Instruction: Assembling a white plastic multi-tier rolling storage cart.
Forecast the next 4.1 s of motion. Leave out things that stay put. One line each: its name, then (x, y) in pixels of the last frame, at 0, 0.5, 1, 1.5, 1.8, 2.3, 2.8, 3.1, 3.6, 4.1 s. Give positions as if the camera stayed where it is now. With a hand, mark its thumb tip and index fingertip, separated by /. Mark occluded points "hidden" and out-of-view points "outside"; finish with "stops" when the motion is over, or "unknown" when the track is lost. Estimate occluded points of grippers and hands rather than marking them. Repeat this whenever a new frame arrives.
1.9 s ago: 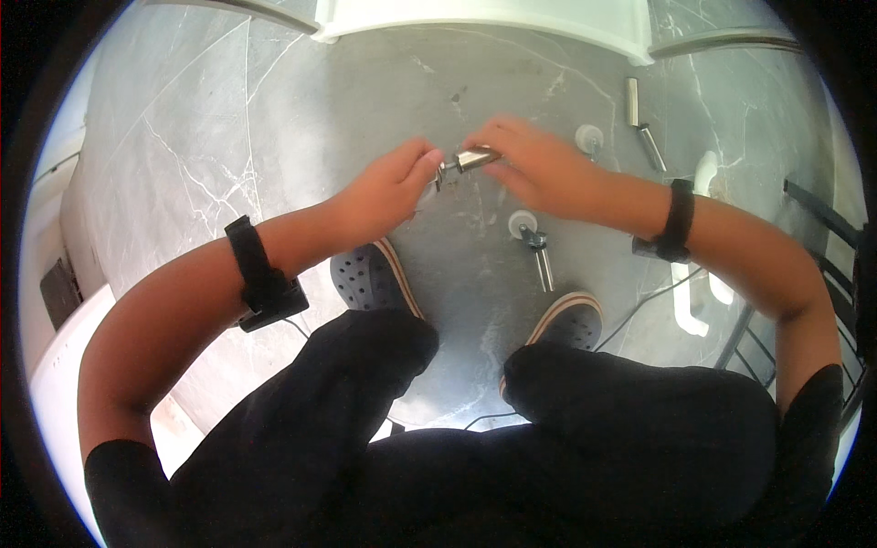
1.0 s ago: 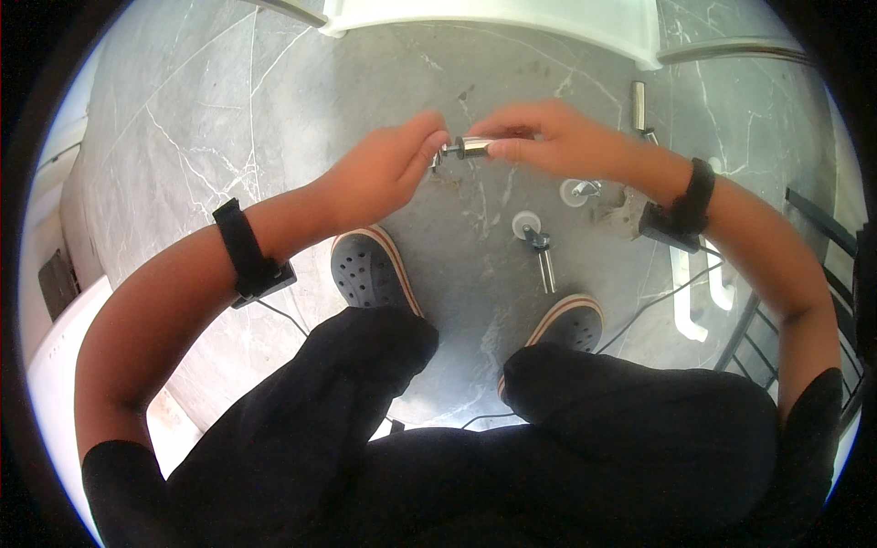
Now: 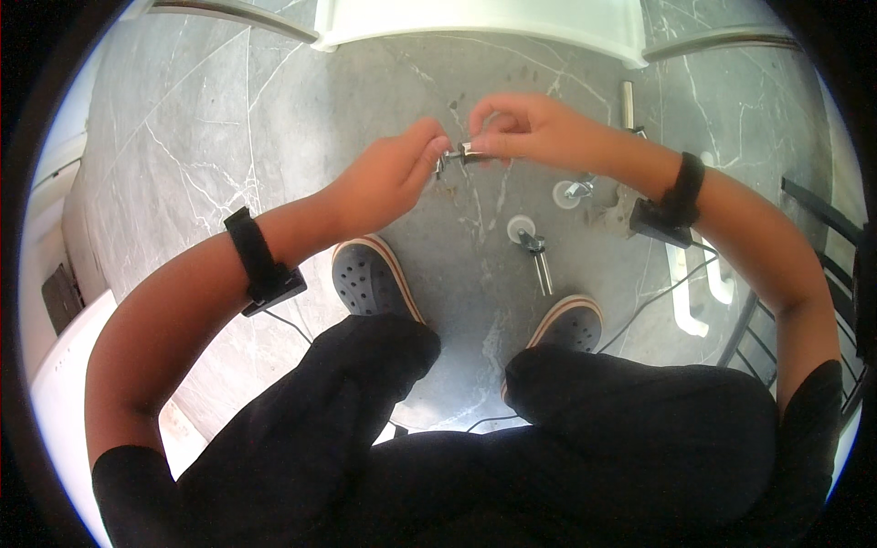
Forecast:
white caster wheel with metal bracket: (440, 167) (441, 167) (438, 162) (447, 161) (449, 148) (449, 161) (449, 172) (443, 164) stops
right hand: (483, 159)/(471, 138) (484, 157)/(473, 147) (489, 158)/(477, 138) (490, 164)/(477, 136) (485, 157)/(481, 132) (490, 163)/(472, 138) (496, 174)/(487, 154) (500, 165)/(487, 137) (508, 161)/(497, 140) (499, 158)/(495, 146)

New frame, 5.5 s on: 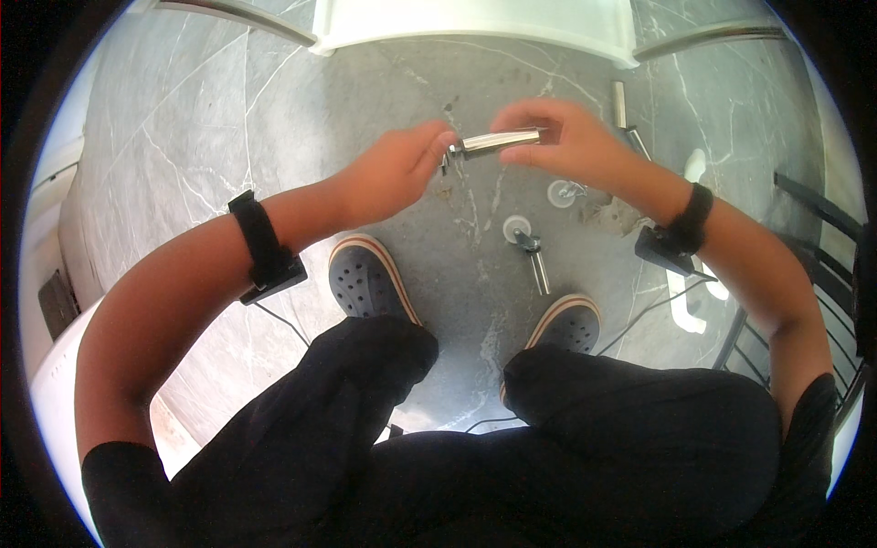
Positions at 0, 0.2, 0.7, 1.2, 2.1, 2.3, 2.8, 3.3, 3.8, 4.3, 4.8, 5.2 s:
white caster wheel with metal bracket: (447, 159) (446, 164) (437, 151) (435, 142) (434, 148) (435, 150) (432, 148) (436, 152) stops
left hand: (449, 139)/(447, 151) (449, 142)/(447, 154) (456, 160)/(459, 160) (451, 154)/(445, 152) (449, 158)/(443, 161) (448, 159)/(443, 159) (449, 161)/(444, 161) stops
right hand: (503, 139)/(496, 136) (501, 158)/(497, 158) (506, 143)/(503, 139) (507, 140)/(500, 133) (499, 141)/(497, 143) (500, 147)/(502, 149) (494, 141)/(490, 134) (498, 151)/(495, 146) (492, 151)/(490, 148) (496, 144)/(490, 137) (495, 149)/(489, 143) (495, 153)/(491, 150)

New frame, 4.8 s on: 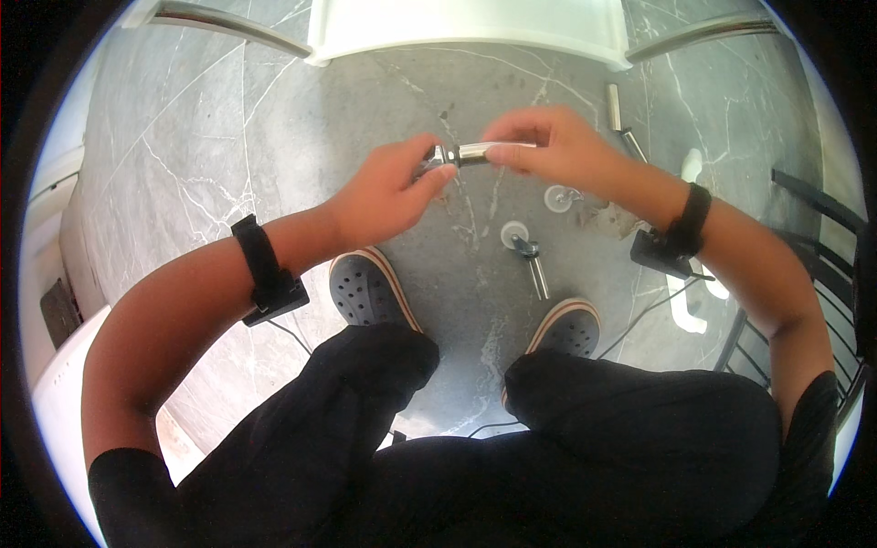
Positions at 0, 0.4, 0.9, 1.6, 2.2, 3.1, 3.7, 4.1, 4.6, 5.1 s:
white caster wheel with metal bracket: (433, 160) (434, 163) (434, 171) (416, 177) (400, 183) stops
short chrome tube: (495, 152) (491, 157) (491, 165) (464, 197) (440, 200) stops
white caster wheel with metal bracket: hidden hidden hidden (589, 142) (583, 137) (573, 109) (577, 102) (590, 92) (574, 75) (566, 59)
short chrome tube: (636, 147) (636, 147) (636, 147) (636, 147) (636, 147) (632, 181) (644, 174) (663, 158) (650, 138) (645, 124)
left hand: (446, 173)/(442, 169) (446, 174)/(442, 169) (448, 183)/(446, 173) (437, 193)/(444, 173) (582, 153)/(578, 120) (599, 135)/(595, 123) (605, 122)/(594, 114) (615, 112)/(610, 106) (601, 101)/(597, 88) (592, 80)/(590, 71)
right hand: (490, 156)/(484, 150) (491, 160)/(486, 157) (490, 153)/(487, 169) (611, 160)/(593, 133) (665, 184)/(668, 154) (623, 197)/(624, 168) (636, 190)/(639, 160) (657, 174)/(659, 142) (655, 147)/(647, 121) (664, 135)/(649, 125)

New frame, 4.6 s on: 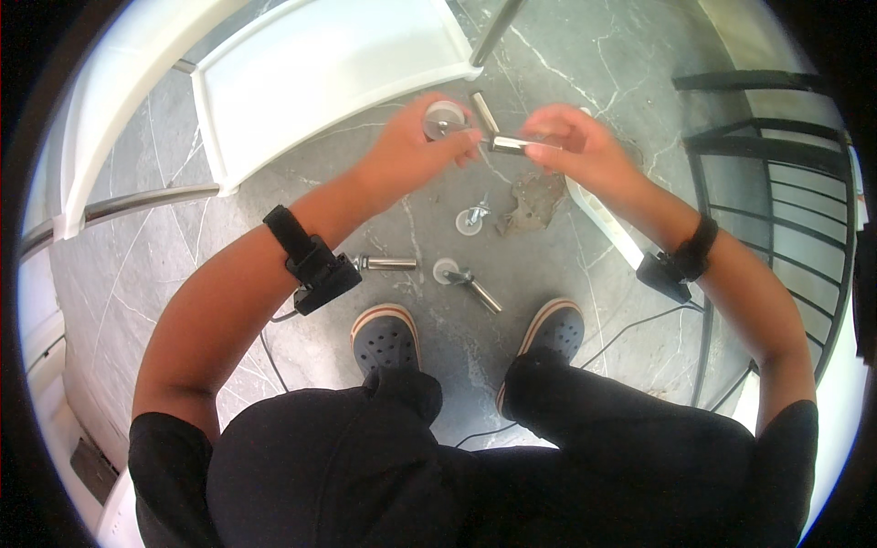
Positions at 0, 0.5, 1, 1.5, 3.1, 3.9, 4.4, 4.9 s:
white caster wheel with metal bracket: (447, 123) (436, 113) (432, 115) (439, 118) (456, 106) (443, 109) (452, 109) (452, 116)
short chrome tube: (525, 145) (516, 136) (512, 135) (517, 137) (537, 134) (533, 126) (531, 135) (528, 152)
left hand: (475, 135)/(470, 123) (462, 121)/(459, 112) (460, 122)/(458, 111) (467, 129)/(464, 114) (483, 116)/(481, 104) (473, 108)/(476, 103) (486, 121)/(483, 108) (483, 131)/(478, 115)
right hand: (533, 150)/(522, 129) (537, 136)/(525, 131) (528, 144)/(520, 134) (525, 132)/(517, 139) (541, 136)/(531, 127) (539, 132)/(530, 112) (537, 134)/(524, 134) (535, 146)/(520, 158)

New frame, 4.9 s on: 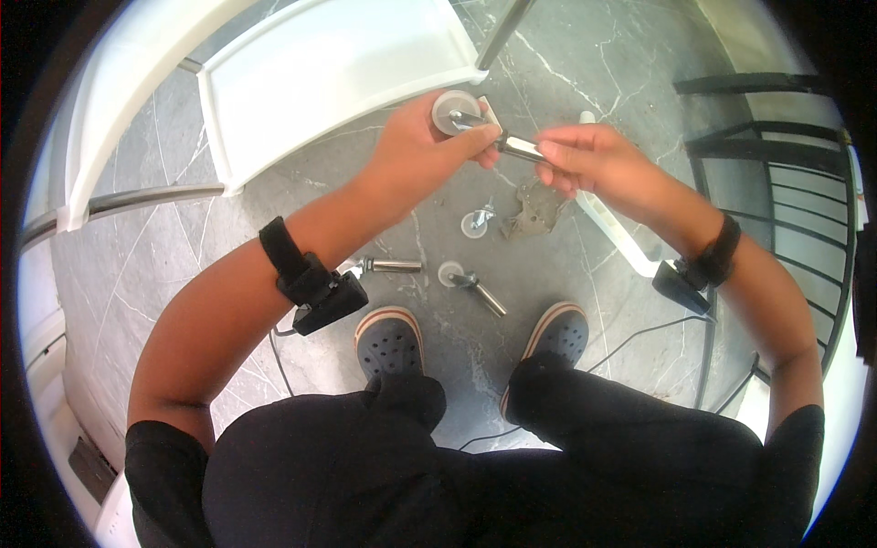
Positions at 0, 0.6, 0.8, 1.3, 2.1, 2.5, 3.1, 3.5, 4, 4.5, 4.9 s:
white caster wheel with metal bracket: (460, 116) (480, 169) (463, 181) (499, 157) (507, 206) (501, 209) (504, 200) (511, 223) (514, 231) (493, 215) (493, 208)
short chrome tube: (536, 153) (547, 159) (541, 164) (543, 160) (578, 207) (570, 208) (567, 196) (572, 226) (572, 228) (562, 216) (560, 206)
left hand: (492, 132)/(487, 116) (498, 158)/(502, 158) (496, 158)/(501, 179) (495, 162)/(494, 153) (516, 226)/(515, 204) (507, 228)/(507, 201) (510, 220)/(506, 191) (513, 238)/(511, 209) (519, 250)/(516, 220) (506, 239)/(500, 219) (507, 232)/(499, 215)
right hand: (543, 148)/(528, 159) (557, 173)/(545, 144) (559, 175)/(544, 146) (552, 165)/(540, 159) (581, 213)/(567, 199) (572, 212)/(563, 197) (570, 218)/(558, 193) (579, 210)/(568, 240) (580, 222)/(571, 243) (570, 230)/(562, 205) (567, 216)/(563, 197)

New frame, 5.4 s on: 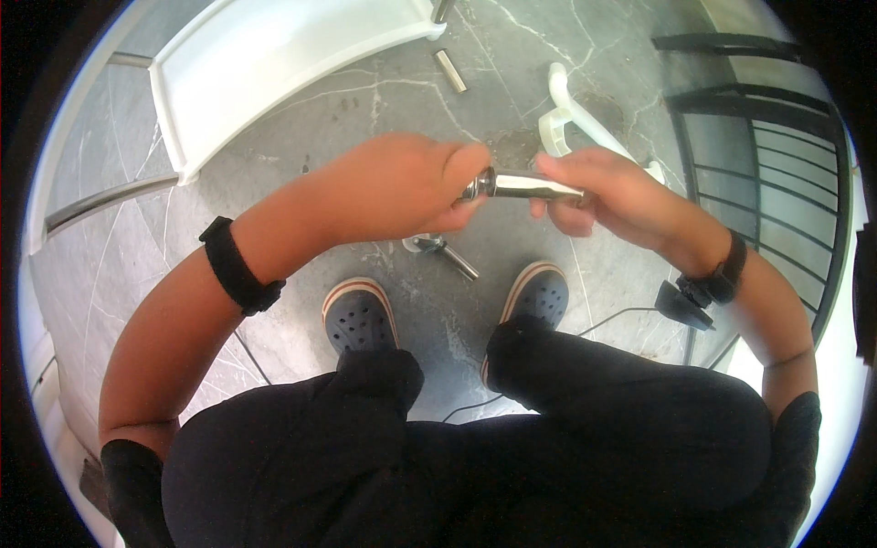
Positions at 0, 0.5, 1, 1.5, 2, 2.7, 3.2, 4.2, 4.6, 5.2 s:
white caster wheel with metal bracket: (473, 188) (472, 176) (466, 162) (455, 169) (450, 177) (430, 185) (419, 172) (352, 157) stops
short chrome tube: (539, 186) (531, 170) (534, 154) (522, 162) (511, 173) (482, 187) (469, 176) (401, 154) stops
white caster wheel with metal bracket: hidden hidden hidden hidden hidden (460, 166) (460, 166) (454, 176) (443, 166) (427, 198)
short chrome tube: (451, 71) (451, 71) (451, 71) (451, 71) (451, 71) (451, 71) (451, 71) (493, 100) (511, 113) (506, 132)
left hand: (472, 199)/(473, 169) (474, 193)/(470, 163) (483, 185)/(470, 177) (472, 197)/(459, 186) (460, 198)/(451, 180) (439, 205)/(436, 186) (423, 190)/(423, 169) (436, 204)/(457, 178) (428, 205)/(449, 190) (418, 196)/(433, 180)
right hand: (545, 177)/(538, 215) (542, 178)/(539, 174) (541, 170)/(535, 152) (531, 171)/(526, 159) (518, 170)/(515, 168) (493, 168)/(486, 203) (479, 148)/(482, 199) (498, 130)/(492, 117) (519, 137)/(510, 130) (512, 134)/(509, 125)

